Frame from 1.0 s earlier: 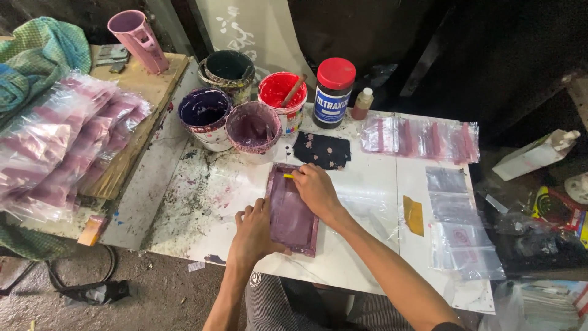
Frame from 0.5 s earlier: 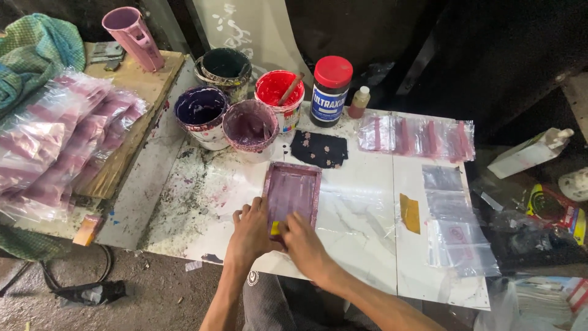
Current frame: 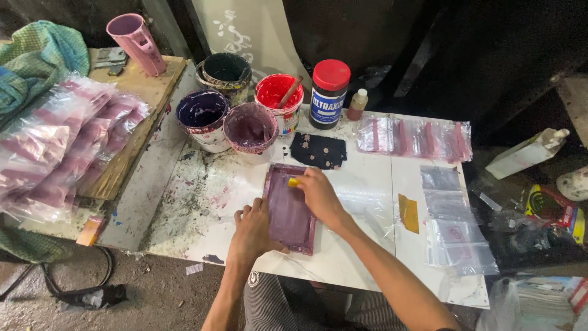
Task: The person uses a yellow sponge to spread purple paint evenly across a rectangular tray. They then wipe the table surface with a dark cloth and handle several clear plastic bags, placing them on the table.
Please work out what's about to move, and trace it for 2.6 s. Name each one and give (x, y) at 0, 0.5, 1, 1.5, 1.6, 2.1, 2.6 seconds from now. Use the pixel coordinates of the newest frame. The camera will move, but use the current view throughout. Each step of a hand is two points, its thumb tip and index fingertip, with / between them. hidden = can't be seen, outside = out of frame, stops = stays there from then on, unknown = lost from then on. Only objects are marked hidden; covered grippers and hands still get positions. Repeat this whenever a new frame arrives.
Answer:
small yellow sponge squeegee: (294, 183) (291, 203) (290, 192) (282, 206) (278, 222) (287, 217) (294, 174)
right hand: (297, 186)/(296, 184) (297, 210)/(295, 206) (294, 198)/(294, 203) (287, 212)/(287, 214) (281, 227)/(283, 229) (290, 218)/(286, 219) (297, 174)/(292, 167)

